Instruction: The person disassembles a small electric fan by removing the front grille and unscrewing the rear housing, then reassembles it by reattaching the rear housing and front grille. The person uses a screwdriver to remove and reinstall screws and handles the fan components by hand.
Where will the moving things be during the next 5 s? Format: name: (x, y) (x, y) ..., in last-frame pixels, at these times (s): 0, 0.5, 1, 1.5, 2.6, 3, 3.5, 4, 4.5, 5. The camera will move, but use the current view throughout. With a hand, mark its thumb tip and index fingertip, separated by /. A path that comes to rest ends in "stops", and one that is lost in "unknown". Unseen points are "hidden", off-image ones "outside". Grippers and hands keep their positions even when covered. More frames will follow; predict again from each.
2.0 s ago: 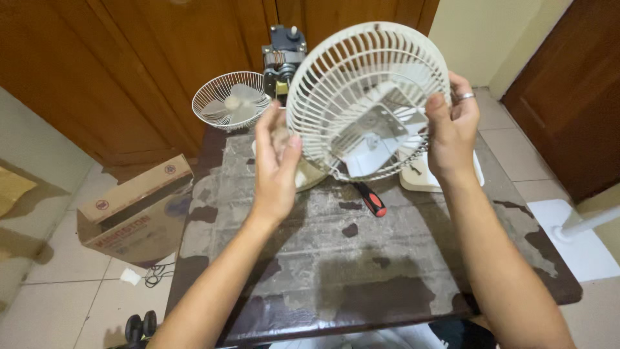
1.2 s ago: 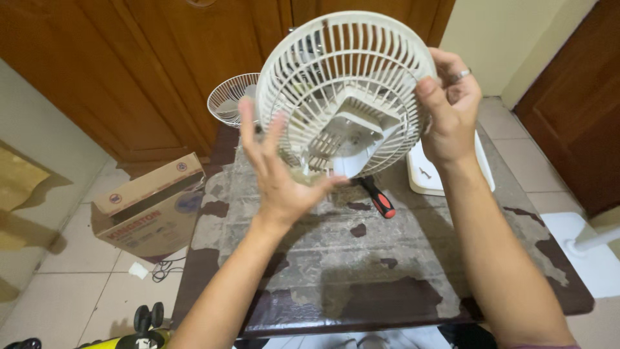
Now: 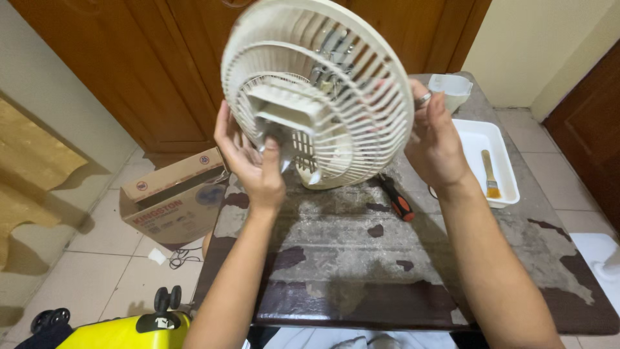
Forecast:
white plastic rear fan grille: (315, 94) (333, 116) (341, 113) (342, 86) (341, 74) (337, 70) (328, 62) (325, 59) (320, 58) (317, 58)
left hand: (273, 142)/(225, 107) (289, 130)/(274, 93) (251, 131)/(280, 110) (282, 114)/(263, 91) (280, 94)/(291, 79) (278, 88)/(299, 71) (270, 76)/(296, 70) (266, 72)/(293, 70) (256, 71)/(287, 67) (309, 89)/(297, 63)
right hand: (439, 96)/(382, 93) (421, 79)/(396, 60) (408, 88)/(399, 96) (404, 78)/(404, 63) (395, 79)/(370, 60) (397, 57)/(368, 53) (389, 39)/(358, 45) (395, 39)/(351, 52) (401, 49)/(340, 53) (394, 47)/(335, 50)

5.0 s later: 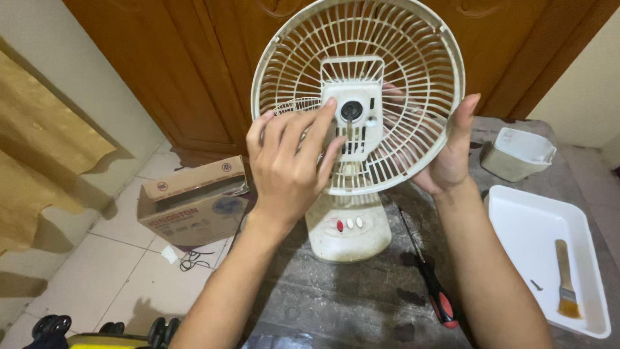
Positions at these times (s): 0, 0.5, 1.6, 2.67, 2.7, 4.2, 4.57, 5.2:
white plastic rear fan grille: (356, 97) (354, 92) (353, 87) (335, 94) (334, 95) (353, 99) stops
small metal screw: (536, 285) (536, 285) (536, 285) hidden hidden (403, 151) (374, 124) (373, 123)
left hand: (339, 137)/(327, 103) (348, 120)/(347, 104) (347, 120)/(349, 98) (343, 123)/(337, 111) (341, 122)/(334, 113) (361, 130)/(354, 110) (362, 128)/(354, 109) (364, 125)/(357, 109)
right hand: (476, 99)/(383, 85) (468, 102)/(403, 91) (353, 151)/(378, 101) (473, 213)/(479, 199) (482, 222)/(485, 210) (411, 146)/(400, 135) (382, 132)/(382, 123) (380, 130)/(381, 117)

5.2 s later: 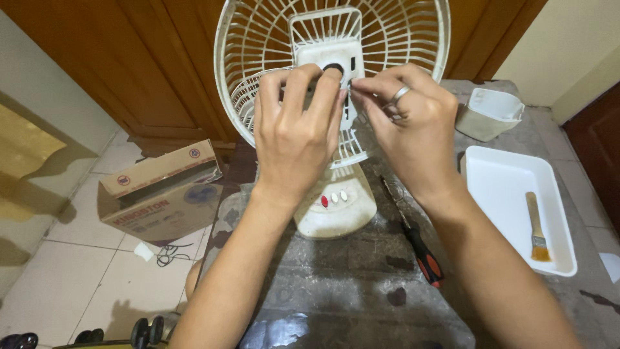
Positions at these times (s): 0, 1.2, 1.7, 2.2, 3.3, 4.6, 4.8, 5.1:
white plastic rear fan grille: (331, 58) hidden hidden hidden (316, 50) (315, 36) stops
red and black screwdriver: (414, 238) (417, 240) (425, 240) (482, 208) (421, 169) (425, 178) (429, 177) (443, 163)
small metal screw: (350, 86) hidden hidden hidden (341, 66) stops
right hand: (358, 93)/(358, 78) (406, 237)/(423, 225) (430, 252)/(435, 224) (487, 208)/(500, 195) (401, 179)/(444, 160) (399, 195)/(454, 165) (398, 185)/(445, 158) (416, 161)/(487, 140)

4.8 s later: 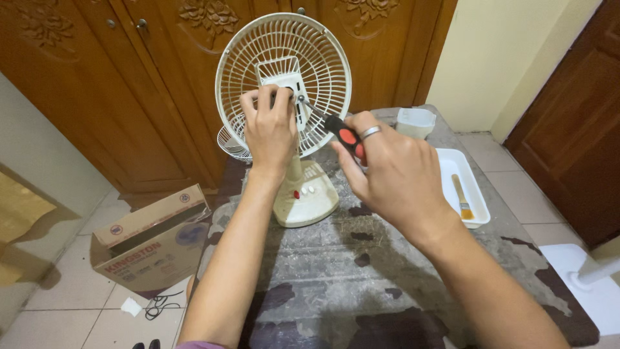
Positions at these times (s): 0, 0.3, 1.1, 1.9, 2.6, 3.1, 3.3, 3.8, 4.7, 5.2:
right hand: (333, 144)/(352, 127) (341, 133)/(371, 117) (341, 139)/(369, 127) (339, 145)/(369, 137) (340, 144)/(364, 141) (343, 139)/(361, 128) (348, 143)/(361, 125) (336, 143)/(361, 132) (341, 142)/(362, 128) (342, 139)/(369, 135)

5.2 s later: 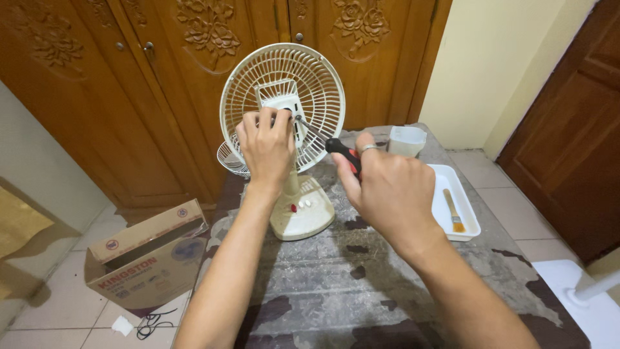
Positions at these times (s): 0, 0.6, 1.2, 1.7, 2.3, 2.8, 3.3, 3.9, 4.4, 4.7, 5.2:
right hand: (337, 158)/(362, 154) (339, 162)/(362, 149) (336, 161)/(348, 149) (338, 162)/(360, 154) (348, 159)/(361, 141) (351, 153)/(368, 142) (355, 160)/(372, 135) (354, 162)/(373, 153) (350, 165)/(364, 155) (348, 163)/(365, 154) (358, 163)/(378, 139)

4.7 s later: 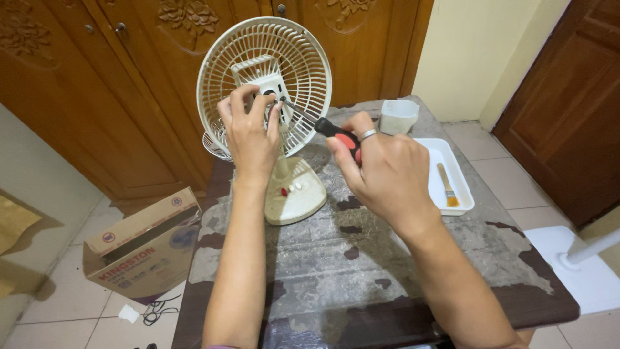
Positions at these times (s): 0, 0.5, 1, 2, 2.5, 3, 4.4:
red and black screwdriver: (324, 126) (328, 121) (326, 123) (320, 129) (366, 112) (435, 168) (287, 121)
small metal screw: hidden hidden hidden hidden (414, 196) (414, 196) (266, 118)
left hand: (280, 107)/(273, 100) (280, 108)/(272, 100) (281, 108)/(275, 101) (281, 109)/(276, 102) (280, 108)/(272, 101) (276, 112)/(273, 104) (237, 105)/(219, 82)
right hand: (332, 143)/(350, 132) (342, 142)/(362, 115) (338, 144)/(346, 132) (327, 150)/(337, 138) (394, 116)/(391, 107) (420, 175)/(429, 175) (267, 121)/(273, 114)

